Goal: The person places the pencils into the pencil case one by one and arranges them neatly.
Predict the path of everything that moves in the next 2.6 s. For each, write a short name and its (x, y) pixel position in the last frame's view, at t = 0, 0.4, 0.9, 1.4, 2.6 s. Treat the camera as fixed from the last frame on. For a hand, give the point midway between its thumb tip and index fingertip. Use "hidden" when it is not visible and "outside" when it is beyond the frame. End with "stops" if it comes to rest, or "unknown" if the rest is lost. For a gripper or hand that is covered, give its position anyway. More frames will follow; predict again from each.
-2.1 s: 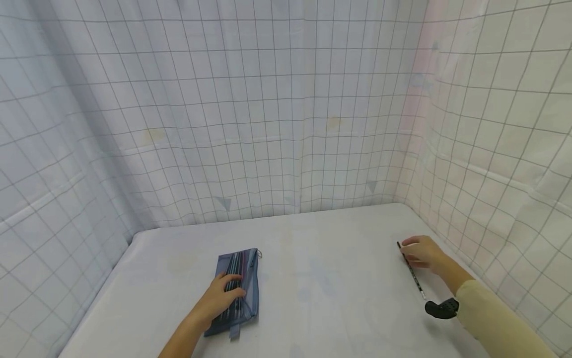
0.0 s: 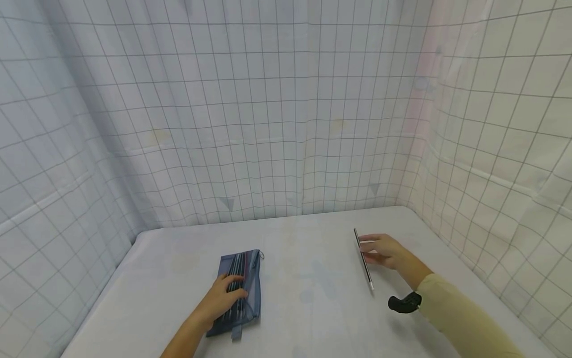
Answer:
black pencil with white end: (364, 261) (354, 261) (339, 267) (310, 272) (273, 282)
right hand: (350, 245) (340, 245) (322, 250) (296, 255) (259, 267)

